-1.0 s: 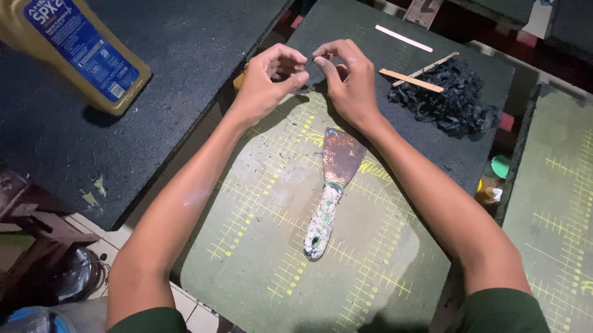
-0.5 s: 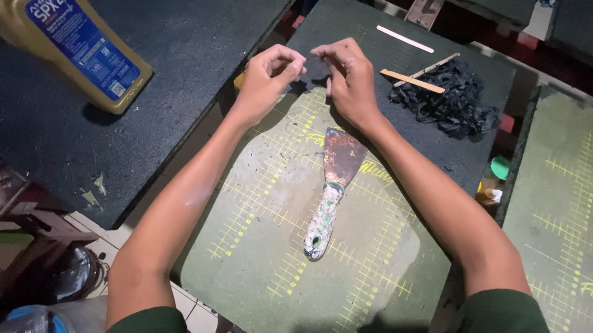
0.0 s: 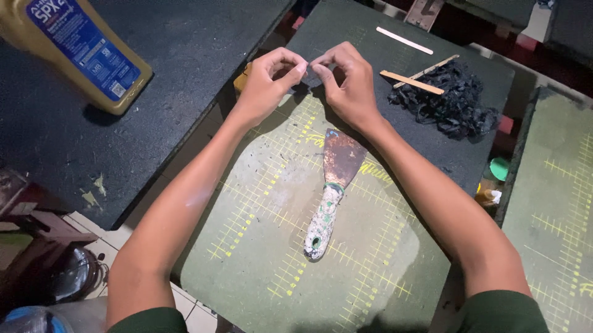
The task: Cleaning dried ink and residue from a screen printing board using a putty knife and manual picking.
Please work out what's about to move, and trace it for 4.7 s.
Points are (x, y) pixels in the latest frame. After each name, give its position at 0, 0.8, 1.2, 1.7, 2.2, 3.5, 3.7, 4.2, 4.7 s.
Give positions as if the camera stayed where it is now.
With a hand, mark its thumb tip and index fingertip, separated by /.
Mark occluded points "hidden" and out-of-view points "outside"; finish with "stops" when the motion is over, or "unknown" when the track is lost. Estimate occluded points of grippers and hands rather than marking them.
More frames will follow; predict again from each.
left hand: (305, 66)/(305, 70) (306, 68)/(304, 71) (310, 74)/(306, 67) (306, 71)/(306, 65) (305, 72)/(306, 67) (317, 76)/(310, 70) (313, 72)/(305, 70) (304, 64)/(305, 71) (309, 72)/(309, 59)
right hand: (316, 64)/(312, 67) (301, 76)/(325, 75) (319, 64)/(310, 66) (341, 69)/(317, 45) (309, 68)/(324, 52) (336, 46)/(309, 77) (331, 53)/(306, 79) (325, 58)/(304, 86) (322, 55)/(311, 87)

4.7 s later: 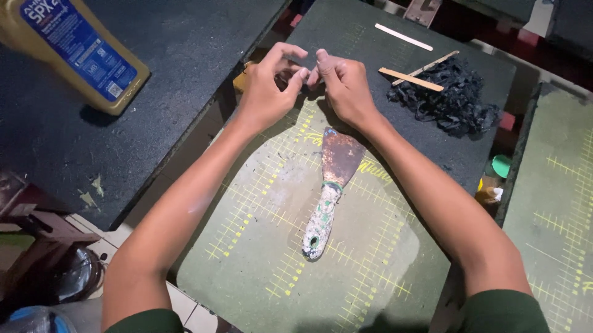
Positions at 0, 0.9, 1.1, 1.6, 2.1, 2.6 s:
left hand: (305, 71)/(305, 57) (317, 90)/(310, 64) (311, 74)/(304, 55) (296, 78)/(299, 52) (305, 81)/(300, 99) (314, 85)/(301, 102)
right hand: (318, 53)/(308, 86) (344, 42)/(329, 76) (322, 54)/(324, 71) (307, 57)/(307, 59) (395, 21)/(410, 24) (417, 117)/(433, 119)

